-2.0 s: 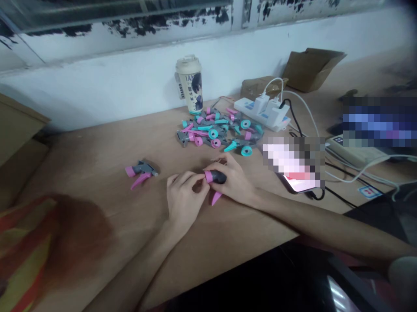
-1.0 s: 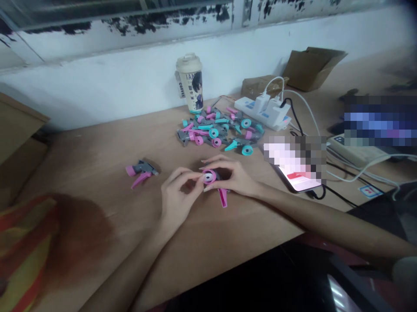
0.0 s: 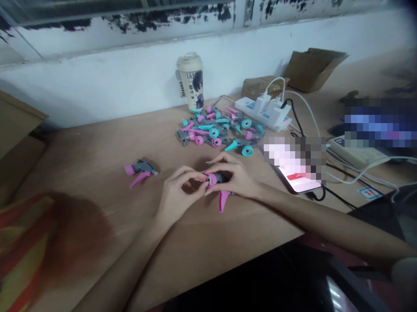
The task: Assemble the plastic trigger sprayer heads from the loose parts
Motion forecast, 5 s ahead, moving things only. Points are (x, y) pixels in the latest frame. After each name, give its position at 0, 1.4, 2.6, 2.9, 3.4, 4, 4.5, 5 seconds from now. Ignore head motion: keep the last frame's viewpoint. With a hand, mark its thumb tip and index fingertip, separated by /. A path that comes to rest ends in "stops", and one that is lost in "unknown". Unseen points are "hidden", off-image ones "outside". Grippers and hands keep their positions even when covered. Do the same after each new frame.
pink and grey trigger sprayer head: (219, 181) (216, 179) (143, 162) (134, 166) stops
pink and grey trigger sprayer head: (186, 136) (186, 136) (186, 136) (186, 136) (186, 136) (191, 140) (209, 169) (212, 174)
left hand: (205, 184)/(207, 181) (203, 186)/(207, 181) (135, 154)/(137, 154) (128, 158)/(126, 164) (179, 162)/(173, 155) (198, 146)/(197, 137) (206, 177)/(201, 169) (202, 174)/(203, 171)
right hand: (209, 195)/(205, 176) (209, 191)/(203, 171) (205, 183)/(209, 165) (205, 181)/(209, 167) (206, 177)/(210, 170) (208, 172)/(212, 158) (209, 181)/(204, 163) (207, 182)/(199, 167)

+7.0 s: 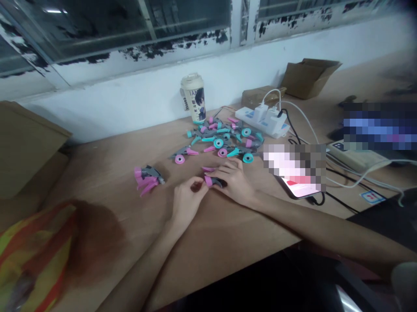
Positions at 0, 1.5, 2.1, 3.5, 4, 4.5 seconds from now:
pink and grey trigger sprayer head: (214, 180) (223, 171) (222, 176) (223, 175) (223, 176) (220, 177)
small white washer: hidden (206, 170) (214, 176) hidden hidden hidden
left hand: (205, 185)/(205, 186) (200, 171)/(203, 175) (208, 177)/(206, 177) (210, 182)/(216, 178) (210, 181)/(215, 175) (215, 183)/(211, 181)
right hand: (211, 183)/(206, 176) (216, 177)/(217, 167) (212, 185)/(213, 174) (214, 180)/(219, 173) (214, 181)/(216, 174) (217, 182)/(213, 177)

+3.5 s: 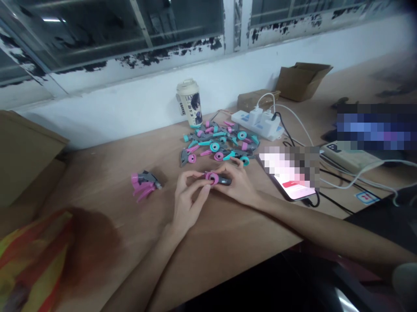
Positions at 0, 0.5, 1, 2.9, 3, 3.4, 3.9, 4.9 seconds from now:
pink and grey trigger sprayer head: (218, 179) (218, 181) (216, 182) (137, 169) stops
pink and grey trigger sprayer head: (190, 157) (190, 157) (190, 157) (190, 157) (190, 157) (190, 156) (206, 179) (209, 198)
left hand: (206, 186)/(212, 183) (206, 186)/(210, 180) (211, 188)/(207, 186) (139, 167)/(131, 172) unknown
right hand: (210, 184)/(215, 178) (210, 186)/(212, 179) (213, 187)/(210, 181) (204, 199)/(206, 185) (204, 198)/(206, 185) (205, 195)/(207, 183) (206, 190)/(207, 174) (205, 205)/(198, 195)

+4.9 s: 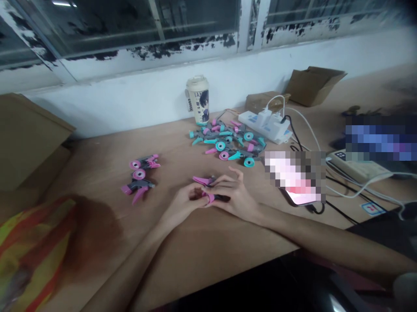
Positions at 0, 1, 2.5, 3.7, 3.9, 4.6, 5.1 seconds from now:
pink and grey trigger sprayer head: (214, 196) (213, 194) (217, 182) (218, 188) stops
small white washer: hidden hidden (202, 183) (210, 188) (209, 189) hidden hidden
left hand: (212, 198)/(211, 193) (209, 194)/(207, 190) (196, 184)/(198, 189) (204, 193)/(207, 191) (205, 193)/(208, 191) (209, 193)/(208, 192) (201, 191)/(208, 195)
right hand: (208, 203)/(202, 193) (207, 198)/(200, 189) (212, 189)/(212, 179) (208, 196)/(208, 185) stops

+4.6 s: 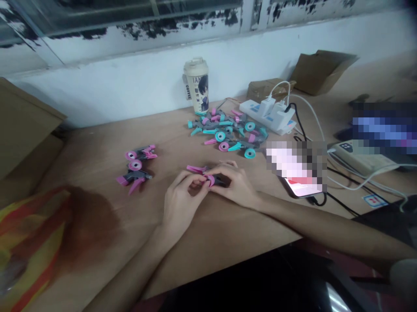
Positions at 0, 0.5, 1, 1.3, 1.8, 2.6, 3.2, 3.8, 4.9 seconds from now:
pink and grey trigger sprayer head: (215, 180) (214, 178) (214, 180) (214, 178) (213, 181) (134, 145) (143, 146) stops
teal and grey trigger sprayer head: (220, 136) (220, 136) (220, 136) (220, 136) (220, 136) (220, 136) (220, 136) (220, 132) (214, 181)
left hand: (207, 184)/(206, 183) (198, 182)/(206, 187) (204, 185)/(206, 186) (206, 188)/(211, 186) (206, 187)/(208, 182) (134, 155)/(118, 141) (128, 159)/(122, 158) (220, 138)/(214, 132) (202, 179)/(204, 177)

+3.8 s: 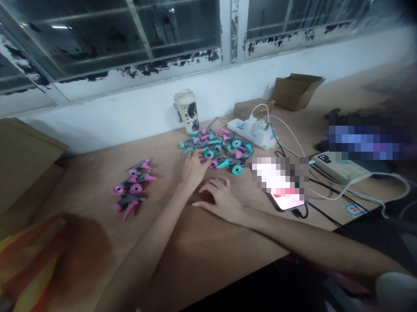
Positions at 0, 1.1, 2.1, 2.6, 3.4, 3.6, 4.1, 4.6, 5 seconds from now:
teal and grey trigger sprayer head: (208, 154) (201, 203) (201, 207) (202, 205) (199, 201) stops
left hand: (209, 158)/(204, 153) (192, 200)/(194, 197) (199, 206)/(199, 198) (197, 206)/(198, 208) (194, 201)/(194, 204) (195, 201)/(192, 201) (195, 203)/(196, 200) (196, 205)/(197, 206) (188, 200)/(196, 200)
right hand: (194, 205)/(200, 195) (197, 206)/(196, 199) (197, 210)/(197, 204) (201, 206)/(198, 202) (195, 208)/(194, 197) stops

